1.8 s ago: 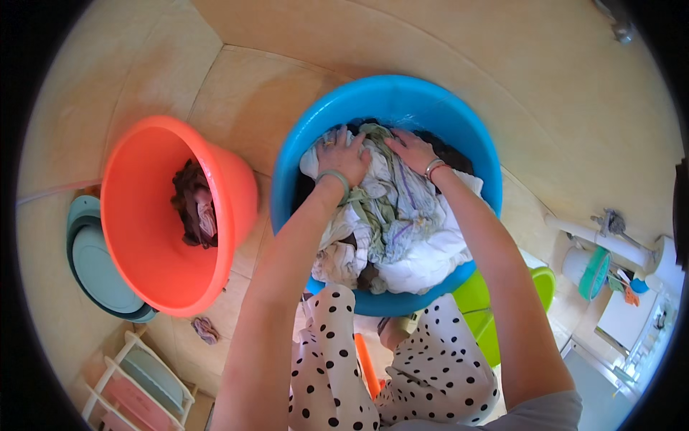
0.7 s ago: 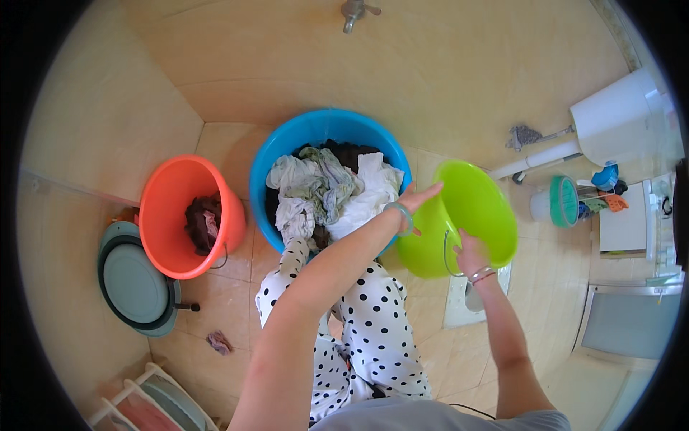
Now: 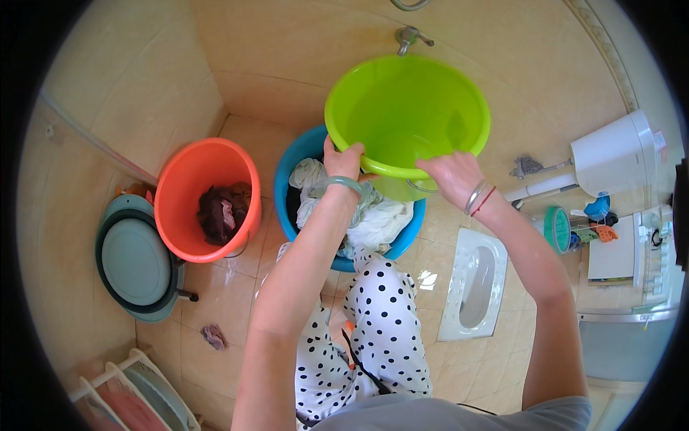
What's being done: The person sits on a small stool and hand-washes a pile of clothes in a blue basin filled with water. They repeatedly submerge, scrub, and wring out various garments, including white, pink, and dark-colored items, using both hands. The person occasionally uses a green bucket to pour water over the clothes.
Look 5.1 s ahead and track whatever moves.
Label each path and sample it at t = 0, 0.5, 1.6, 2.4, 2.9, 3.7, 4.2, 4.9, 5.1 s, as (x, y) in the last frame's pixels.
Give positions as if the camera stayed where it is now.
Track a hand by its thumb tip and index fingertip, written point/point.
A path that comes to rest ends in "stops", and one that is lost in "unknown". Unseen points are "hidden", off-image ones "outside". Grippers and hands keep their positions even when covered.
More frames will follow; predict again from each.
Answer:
lime green plastic bucket: (407, 124) (402, 121) (488, 177) (469, 173) (476, 192) (469, 231) (467, 200) (471, 238) (468, 237)
left hand: (362, 146)/(339, 128) (360, 146)/(336, 127) (438, 200)/(423, 175) (403, 206)/(420, 207) (426, 207)/(434, 209) (446, 228)/(441, 201) (428, 215)/(422, 216) (461, 230)/(457, 204) (460, 230)/(452, 206)
right hand: (436, 174)/(426, 169) (439, 169)/(426, 165) (499, 241)/(495, 238) (422, 169)/(426, 173) (474, 202)/(473, 204) (468, 282)/(465, 275) (471, 214)/(469, 214) (465, 283)/(465, 277) (469, 280)/(467, 275)

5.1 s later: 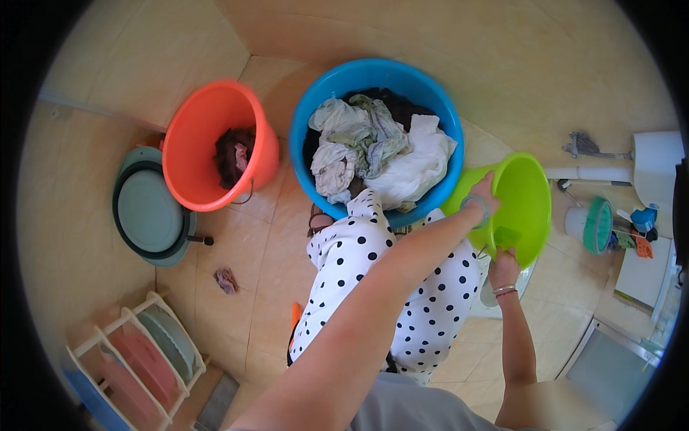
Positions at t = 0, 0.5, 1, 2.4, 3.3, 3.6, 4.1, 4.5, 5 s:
pale green and grey patterned garment: (374, 135) (374, 135) (374, 135) (376, 139) (378, 157) (381, 155) (376, 154) (377, 165) (375, 164)
left hand: (497, 200)/(493, 170) (489, 187)/(485, 177) (459, 143)/(458, 134) (373, 110)/(368, 103) (376, 112)/(371, 107) (374, 112)/(367, 108) (359, 104)/(365, 91) (357, 82)/(366, 62) (356, 83)/(363, 64)
right hand: (497, 259)/(496, 252) (497, 263)/(494, 257) (487, 194)/(489, 194) (385, 110)/(386, 103) (390, 125)/(399, 131) (393, 117)/(408, 123) (369, 109)/(370, 106) (367, 120)/(372, 124) (371, 121)/(376, 122)

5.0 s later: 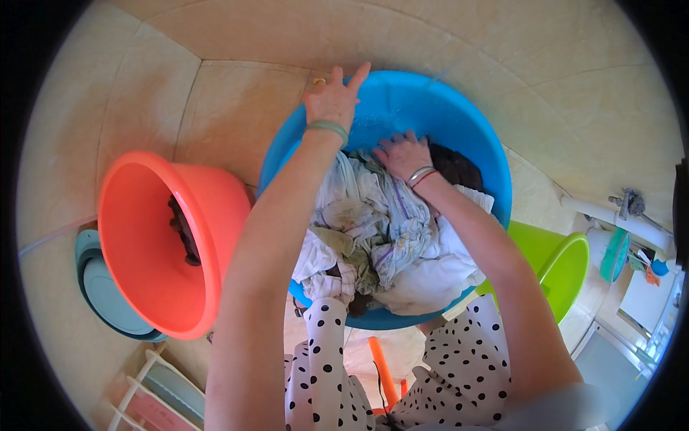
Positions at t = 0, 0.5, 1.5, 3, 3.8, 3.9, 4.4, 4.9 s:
pale green and grey patterned garment: (382, 219) (384, 216) (437, 220) (384, 171) (397, 170) (413, 177) (412, 215) (412, 215)
left hand: (351, 98)/(363, 65) (359, 97)/(371, 63) (428, 286)/(429, 248) (378, 137)/(397, 135) (388, 136)/(358, 138) (421, 158)/(391, 133) (487, 97)/(487, 88) (369, 121)/(359, 105)
right hand: (376, 152)/(383, 149) (395, 161)/(401, 167) (520, 204)/(510, 203) (354, 231)/(358, 218) (499, 101)/(482, 107) (580, 93)/(553, 84) unknown

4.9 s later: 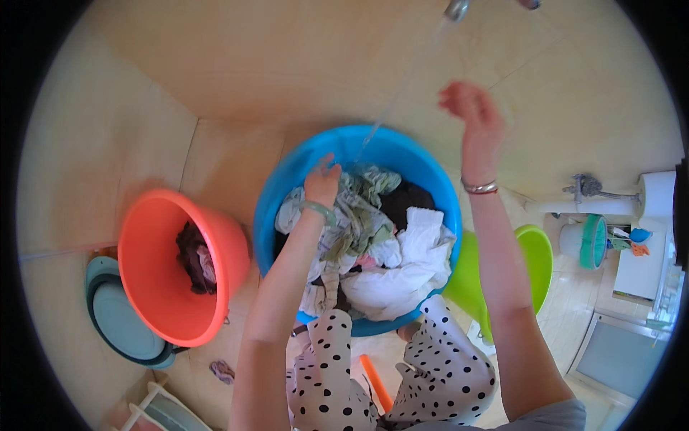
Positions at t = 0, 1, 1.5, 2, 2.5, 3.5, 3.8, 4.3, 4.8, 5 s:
pale green and grey patterned garment: (357, 215) (349, 200) (350, 208) (369, 223) (364, 197) (352, 229) (359, 200) (353, 198) (357, 209) (344, 232)
left hand: (339, 165)/(331, 154) (334, 168)/(331, 165) (338, 168)/(361, 171) (356, 184)/(360, 189) (338, 172)/(334, 166) (344, 187)/(347, 187) (325, 173)/(330, 167) (330, 165)/(339, 161) (345, 167)/(365, 178) (325, 197)/(331, 192)
right hand: (463, 89)/(451, 81) (349, 178)/(353, 168) (322, 238)/(324, 228) (370, 179)/(375, 180) (372, 180)/(379, 173) (339, 185)/(343, 183) (380, 165)/(387, 163) (354, 177)/(361, 170) (323, 241)/(328, 233) (313, 213)/(319, 210)

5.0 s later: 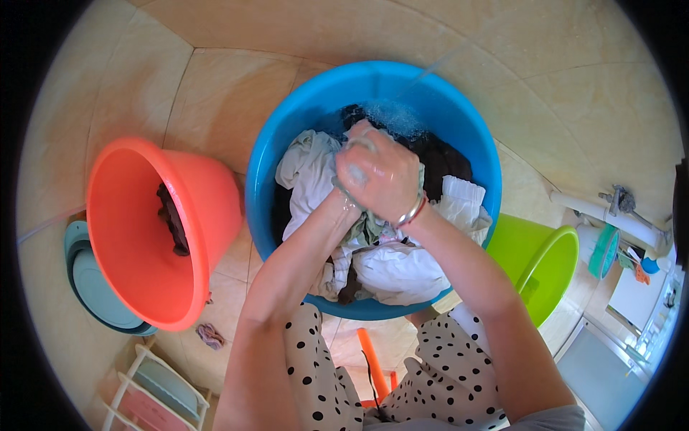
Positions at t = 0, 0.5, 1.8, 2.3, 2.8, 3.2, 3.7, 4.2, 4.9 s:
pale green and grey patterned garment: (377, 194) (380, 156) (400, 175) (414, 169) (451, 148) (416, 132) (396, 128) (404, 135) (388, 162)
left hand: (355, 144)/(365, 139) (348, 119)/(347, 108) (380, 134)/(391, 140) (400, 162)/(409, 116) (381, 168)/(388, 128) (399, 142)/(382, 106) (382, 146)/(384, 122) (383, 111)/(389, 108) (393, 146)/(399, 153)
right hand: (341, 164)/(350, 161) (399, 131)/(417, 120) (403, 125)/(405, 126) (444, 173)/(455, 146) (523, 158)/(510, 117) (445, 146)/(455, 117) (399, 141)/(419, 128) (394, 166)/(408, 150) (390, 151)/(399, 154)

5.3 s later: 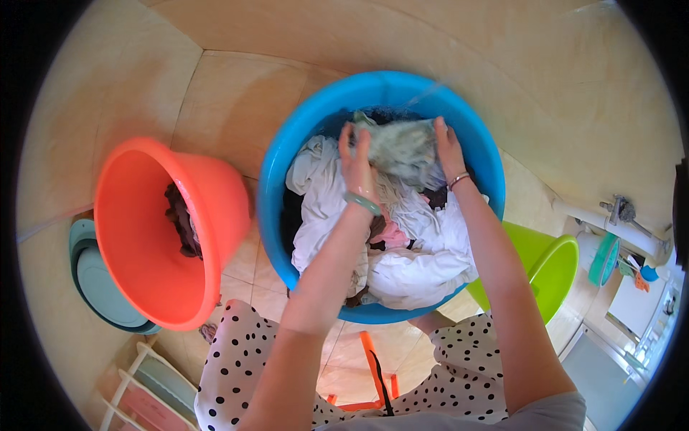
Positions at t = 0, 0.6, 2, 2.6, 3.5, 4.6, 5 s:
pale green and grey patterned garment: (401, 151) (388, 140) (393, 184) (414, 190) (383, 135) (428, 134) (418, 136)
left hand: (370, 137)/(356, 127) (374, 124)/(367, 114) (381, 160)/(391, 165) (387, 158)/(392, 161) (383, 154)/(384, 140) (374, 154)/(367, 113) (372, 131)/(369, 121)
right hand: (427, 129)/(433, 125) (400, 148)/(406, 138) (399, 149)/(405, 158) (428, 153)/(429, 160) (399, 154)/(402, 147) (470, 150)/(479, 123) (473, 164)/(475, 141)

